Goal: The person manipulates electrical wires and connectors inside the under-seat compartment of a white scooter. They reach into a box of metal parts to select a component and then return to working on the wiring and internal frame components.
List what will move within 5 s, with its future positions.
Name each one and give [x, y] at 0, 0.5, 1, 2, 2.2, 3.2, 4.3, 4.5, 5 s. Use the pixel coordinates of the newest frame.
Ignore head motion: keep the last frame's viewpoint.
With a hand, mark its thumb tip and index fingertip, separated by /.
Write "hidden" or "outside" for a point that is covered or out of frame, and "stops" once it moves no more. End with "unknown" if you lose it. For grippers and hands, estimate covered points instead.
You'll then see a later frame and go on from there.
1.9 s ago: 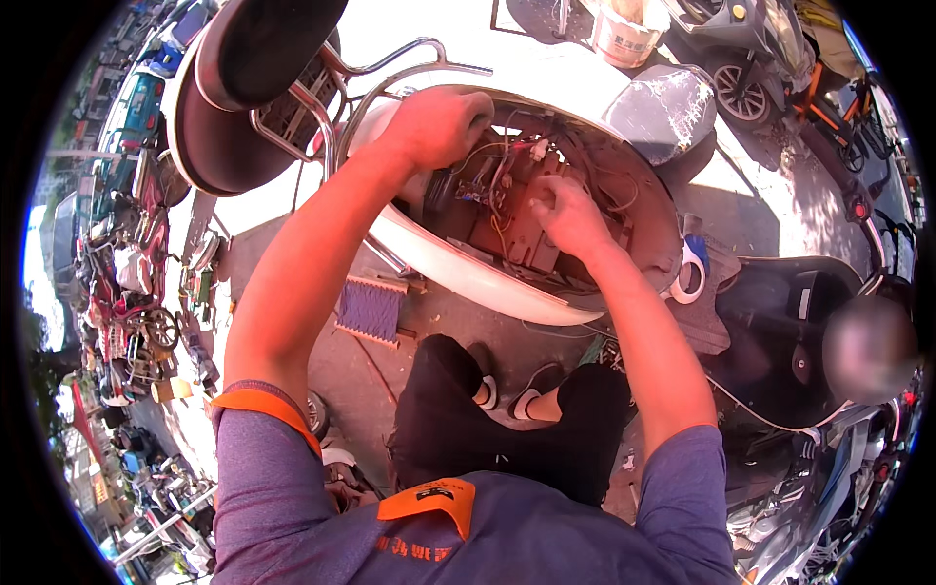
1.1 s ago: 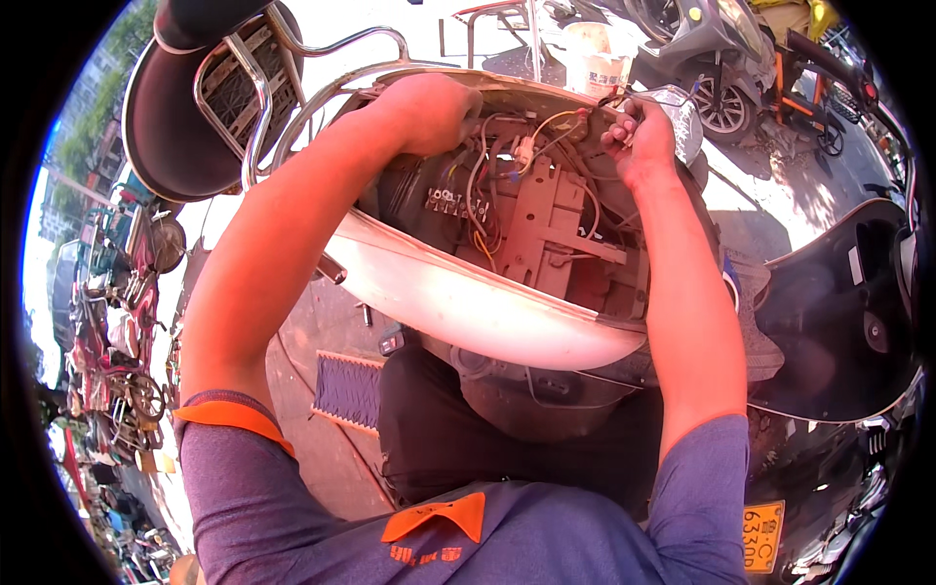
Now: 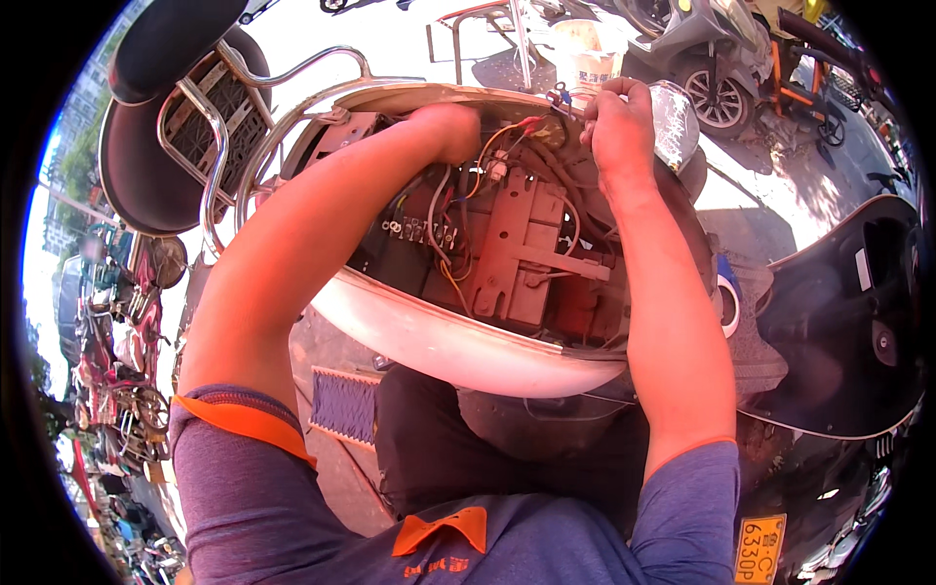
white plug with yellow and blue ring-terminal wires: [544, 114] [553, 88] [560, 103] [531, 178] [531, 180] [523, 193] [493, 165] [483, 176] [501, 180]
white cable connector: hidden hidden [471, 102] [495, 116] [497, 117] [491, 137] [488, 100] [497, 106] [497, 106]
left hand: [459, 150]/[454, 142] [492, 143]/[503, 129] [471, 107]/[456, 100] [490, 125]/[487, 112] [491, 128]/[485, 119] [487, 145]/[481, 130] [473, 130]/[453, 114] [463, 169]/[444, 158] [441, 213]/[446, 190]
right hand: [600, 95]/[601, 88] [564, 78]/[569, 54] [605, 53]/[569, 62] [509, 125]/[522, 118] [510, 127]/[524, 119] [499, 138]/[506, 141] [525, 164]/[524, 160] [505, 199]/[501, 188] [515, 201]/[502, 188]

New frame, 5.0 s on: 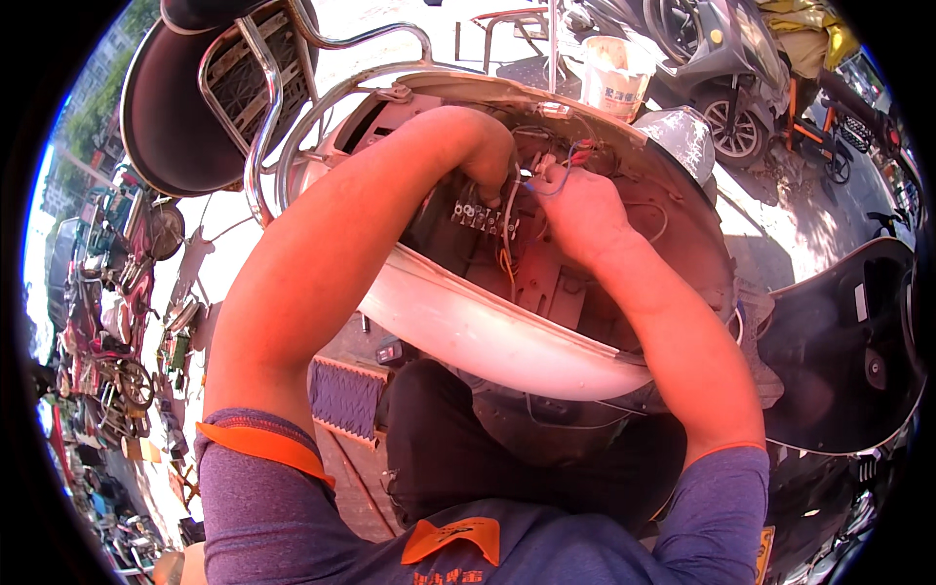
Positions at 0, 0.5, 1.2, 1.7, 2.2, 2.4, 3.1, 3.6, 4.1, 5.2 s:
terminal block with metal studs: [484, 218] [479, 220] hidden hidden hidden [512, 186] [523, 176] [525, 174] [531, 177] [534, 185]
white plug with yellow and blue ring-terminal wires: [547, 184] [551, 169] [561, 229] [565, 214] [568, 199] [572, 197] [567, 187] [567, 188] [567, 196] [561, 205]
left hand: [491, 208]/[494, 186] [482, 189]/[481, 180] [497, 213]/[504, 206] [535, 205]/[543, 203] [539, 190]/[551, 183] [533, 181]/[535, 184] [517, 165]/[526, 171] [509, 164]/[517, 169] [521, 171]/[523, 170] [532, 180]/[539, 182]
right hand: [560, 206]/[547, 192] [551, 204]/[545, 200] [548, 222]/[542, 205] [511, 247]/[522, 213] [544, 221]/[562, 202] [541, 213]/[550, 183] [553, 198]/[565, 171] [554, 198]/[564, 168] [556, 208]/[572, 184] [559, 196]/[571, 209]

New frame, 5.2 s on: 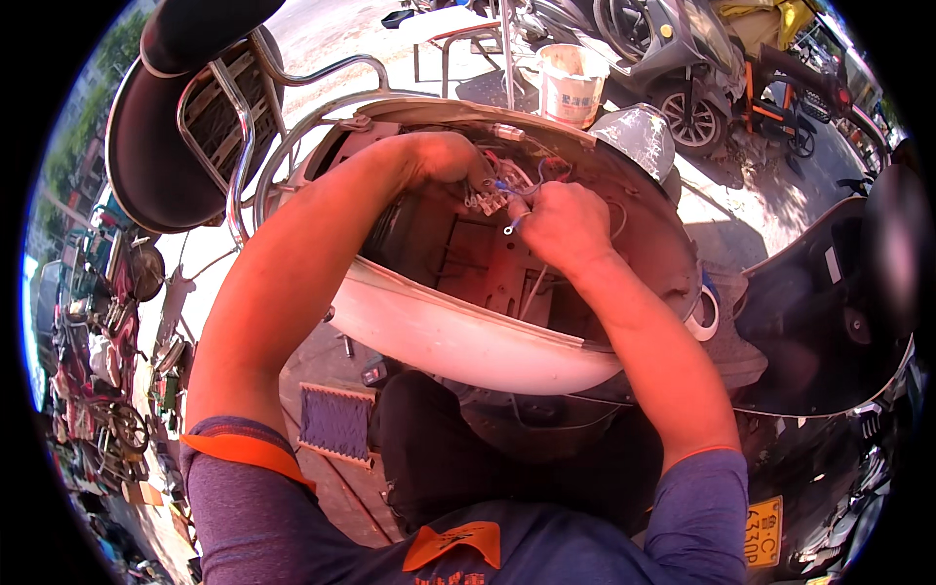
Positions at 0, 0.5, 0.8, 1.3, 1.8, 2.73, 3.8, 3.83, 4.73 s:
white plug with yellow and blue ring-terminal wires: [519, 212] [516, 219] [515, 227] [552, 218] [536, 217] [501, 212] [499, 220] stops
left hand: [491, 191]/[498, 193] [496, 190]/[499, 192] [499, 193]/[507, 193] [498, 187]/[499, 187] [496, 190]/[497, 190] [490, 173]/[496, 190] [447, 197]/[460, 186] [449, 195]/[460, 185] [464, 195]/[462, 192]
right hand: [516, 203]/[529, 214] [517, 209]/[536, 222] [512, 222]/[533, 227] [543, 200]/[535, 197] [518, 204]/[529, 196] [509, 212]/[516, 192] [510, 222]/[518, 187] [510, 222]/[518, 188] [508, 225]/[519, 204]

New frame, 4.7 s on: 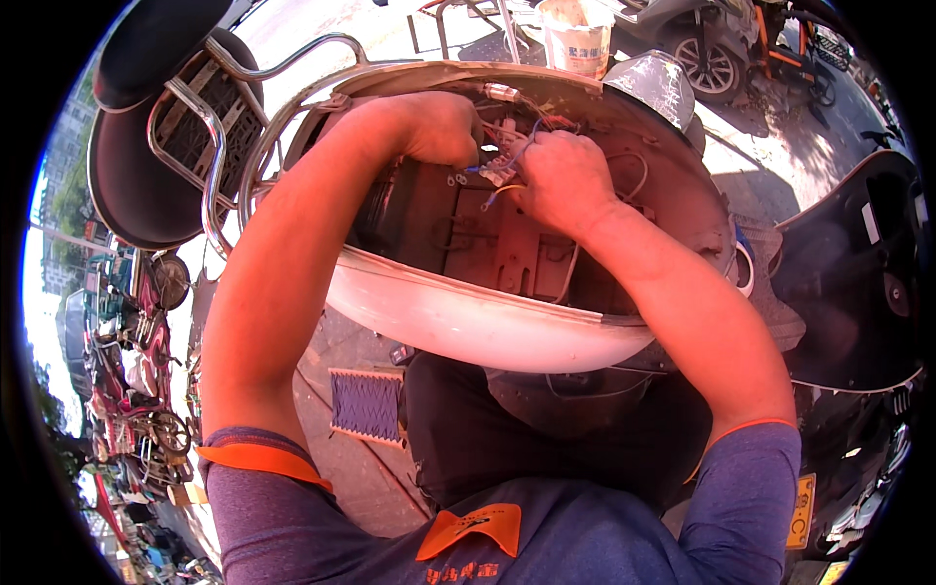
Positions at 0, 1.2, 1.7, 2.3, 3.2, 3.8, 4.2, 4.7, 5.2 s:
white plug with yellow and blue ring-terminal wires: [503, 187] [497, 196] [498, 196] [500, 194] [513, 196] [512, 194] [513, 195] [513, 195] [548, 193]
left hand: [462, 162]/[460, 158] [490, 157]/[486, 156] [496, 161]/[490, 157] [486, 158]/[480, 156] [473, 141]/[495, 134] [479, 136]/[490, 128] [474, 143]/[488, 134] [495, 145]/[490, 141] [495, 158]/[498, 156]
right hand: [515, 189]/[525, 164] [510, 197]/[518, 171] [512, 197]/[520, 173] [511, 192]/[517, 170] [518, 171]/[520, 147] [519, 170]/[519, 144] [520, 169]/[519, 144] [519, 174]/[517, 141] [539, 197]/[533, 172]

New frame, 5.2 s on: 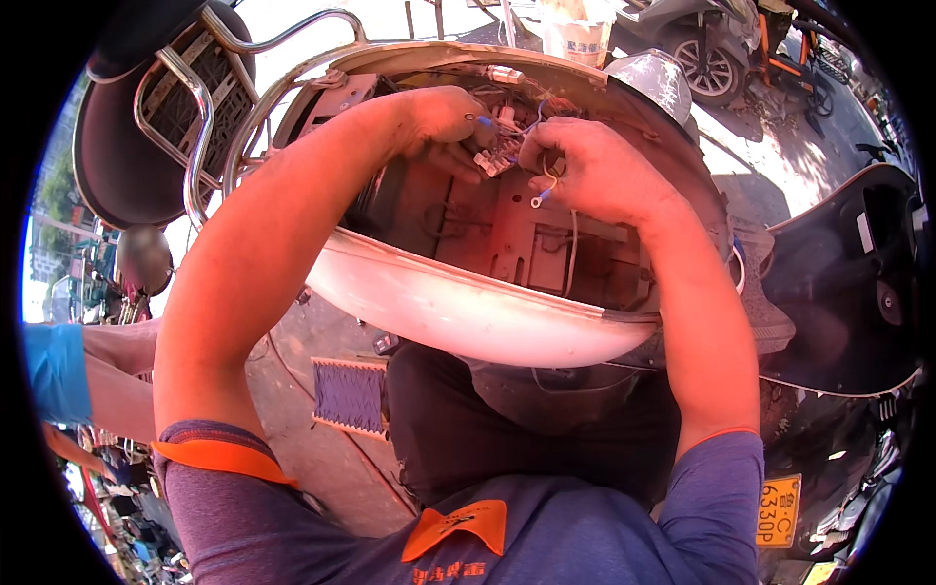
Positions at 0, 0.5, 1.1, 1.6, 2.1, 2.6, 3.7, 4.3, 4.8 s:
white plug with yellow and blue ring-terminal wires: [548, 181] [571, 196] [551, 226] [520, 194] [509, 159] [516, 146] [507, 162] [510, 165] [521, 182]
right hand: [538, 185]/[533, 159] [564, 205]/[542, 180] [562, 241]/[540, 217] [512, 216]/[535, 212] [505, 189]/[508, 182] [520, 158]/[532, 161] [504, 178]/[516, 187] [516, 190]/[528, 192] [530, 205]/[539, 183]

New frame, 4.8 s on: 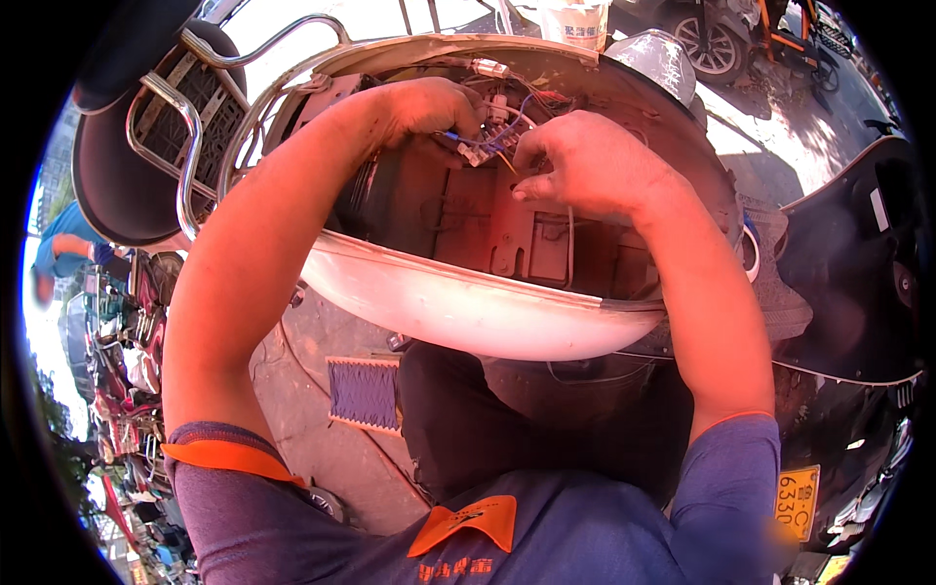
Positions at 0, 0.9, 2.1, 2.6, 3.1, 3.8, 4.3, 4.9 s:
small folding stool with blue woven seat: [363, 392] [363, 392] [440, 515] hidden hidden hidden hidden hidden
right hand: [526, 191]/[535, 168] [546, 112]/[569, 109] [523, 117]/[541, 123] [511, 120]/[533, 119] [877, 316]/[876, 287] [646, 454]/[653, 445] [690, 392]/[707, 383] [671, 410]/[682, 403]

